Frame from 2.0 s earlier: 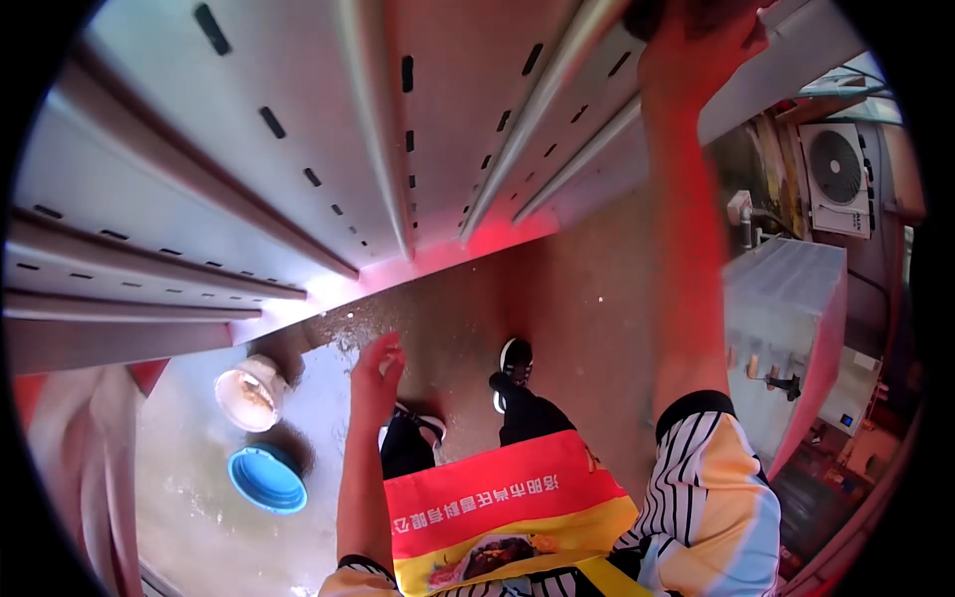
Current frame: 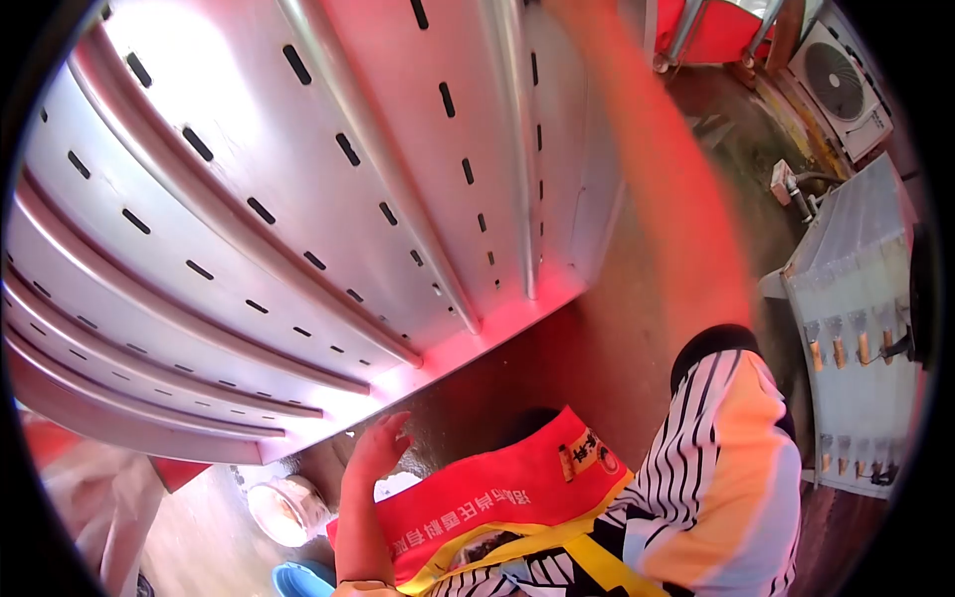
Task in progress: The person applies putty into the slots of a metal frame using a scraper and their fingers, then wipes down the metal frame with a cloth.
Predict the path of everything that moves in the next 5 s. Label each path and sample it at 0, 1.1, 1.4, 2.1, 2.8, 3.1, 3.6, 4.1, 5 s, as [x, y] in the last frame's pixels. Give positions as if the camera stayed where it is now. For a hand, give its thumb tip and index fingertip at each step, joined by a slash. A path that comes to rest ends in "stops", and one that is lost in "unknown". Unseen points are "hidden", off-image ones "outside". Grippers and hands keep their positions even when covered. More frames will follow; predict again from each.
mauve cleaning cloth: hidden [144, 50] [209, 146] [241, 282] [295, 397] hidden [352, 387] [261, 470] [195, 406]
left hand: [411, 441]/[406, 416] [408, 449]/[404, 421] [396, 453]/[390, 425] [399, 463]/[390, 435] [392, 472]/[384, 440] [395, 477]/[387, 449] [351, 466]/[340, 444] [251, 460]/[264, 427] unknown

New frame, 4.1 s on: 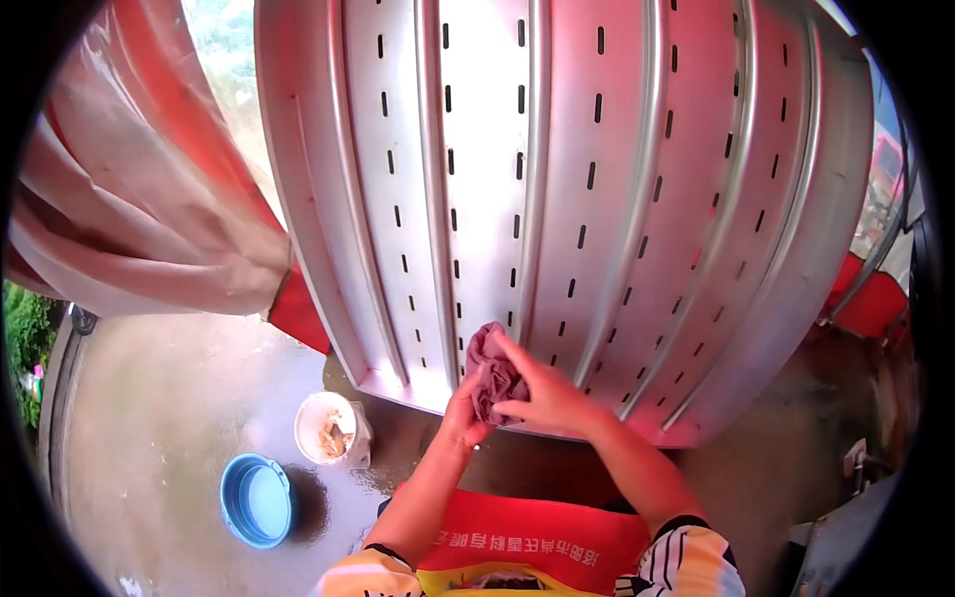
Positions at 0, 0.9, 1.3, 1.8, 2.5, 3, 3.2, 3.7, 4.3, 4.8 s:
mauve cleaning cloth: [494, 375] [488, 296] [486, 264] [509, 101] [492, 133] [482, 208] [494, 191] [471, 341] [430, 339] [395, 337]

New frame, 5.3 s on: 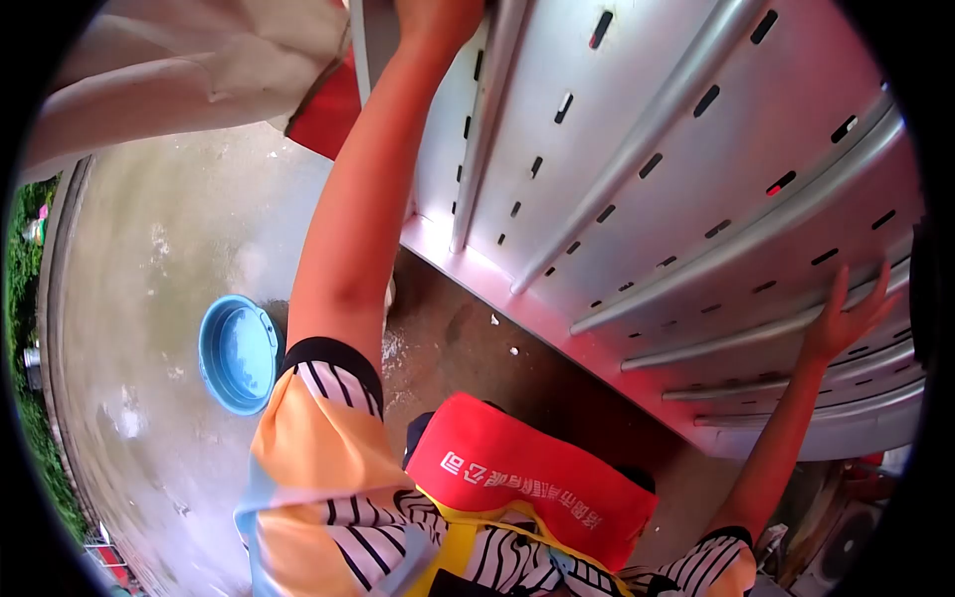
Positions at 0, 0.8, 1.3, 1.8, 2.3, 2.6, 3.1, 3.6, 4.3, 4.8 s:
mauve cleaning cloth: [455, 231] [413, 243] [477, 286] [529, 247] [522, 330] [553, 345] [553, 331] [565, 359] [613, 410] [694, 432]

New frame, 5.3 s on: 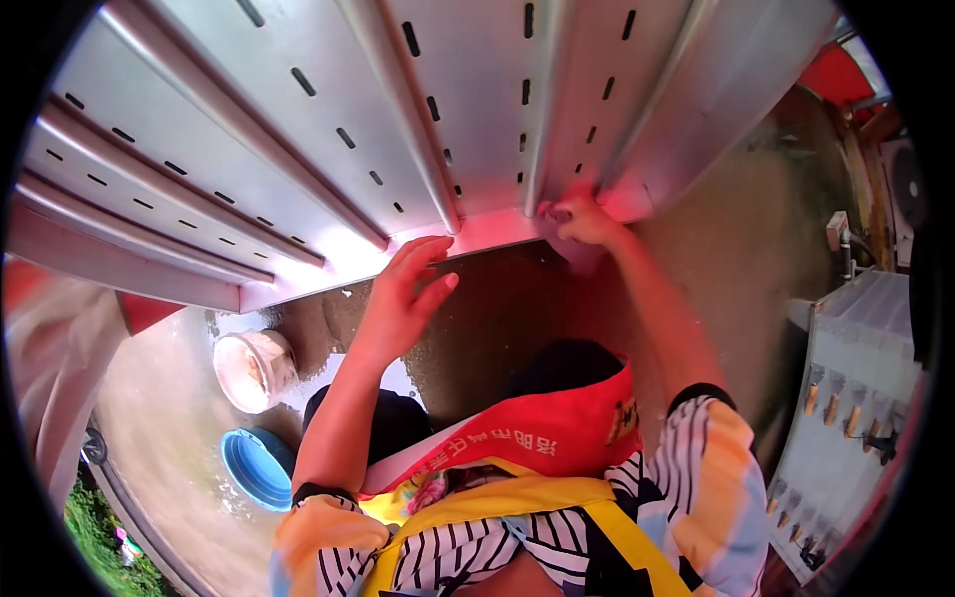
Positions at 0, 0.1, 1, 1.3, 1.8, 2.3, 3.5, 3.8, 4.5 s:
mauve cleaning cloth: [569, 236] [574, 231] [505, 233] [486, 249] [476, 267] [450, 267] [414, 254] [405, 257] [432, 272]
left hand: [449, 279]/[449, 242] [442, 277]/[442, 241] [402, 300]/[406, 267] [388, 298]/[391, 268] [373, 292]/[375, 263] [422, 367]/[426, 343] [408, 374]/[409, 367] [417, 369]/[419, 362] [414, 369]/[415, 360]
right hand: [556, 226]/[555, 215] [563, 222]/[560, 205] [509, 231]/[508, 223] [481, 238]/[476, 228] [464, 245]/[459, 238] [448, 254]/[442, 248] [422, 258]/[410, 253] [401, 248]/[385, 243] [425, 258]/[425, 250]

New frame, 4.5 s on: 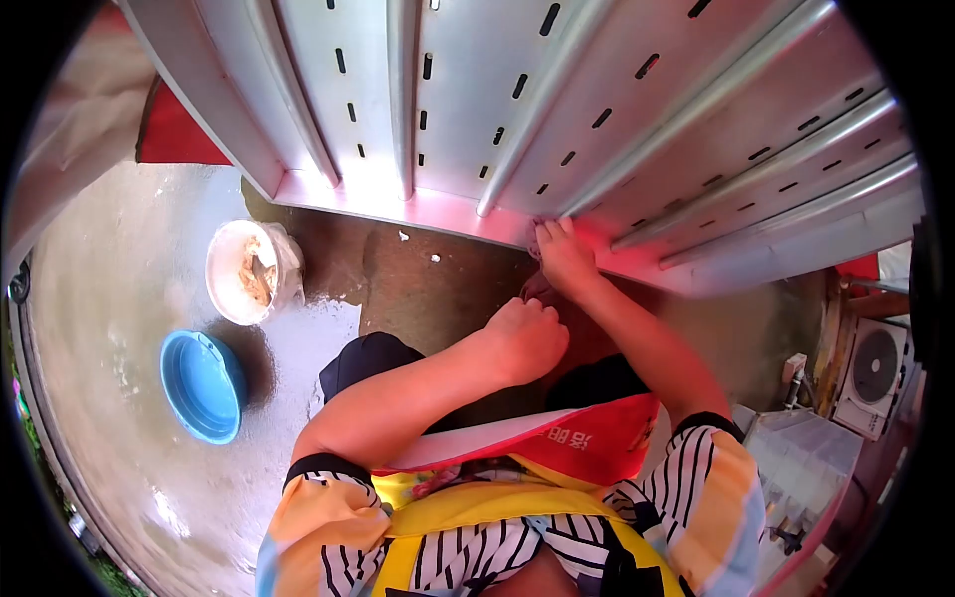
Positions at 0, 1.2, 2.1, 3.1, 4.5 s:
mauve cleaning cloth: [540, 261] [501, 248] [519, 260] [500, 253] [288, 172]
left hand: [544, 347]/[542, 338] [544, 341]/[543, 333] [548, 340]/[545, 334] [548, 349]/[541, 343] [313, 204]/[302, 182]
right hand: [542, 246]/[542, 238] [509, 229]/[496, 219] [518, 236]/[503, 209] [505, 236]/[489, 220] [530, 306]/[518, 285]

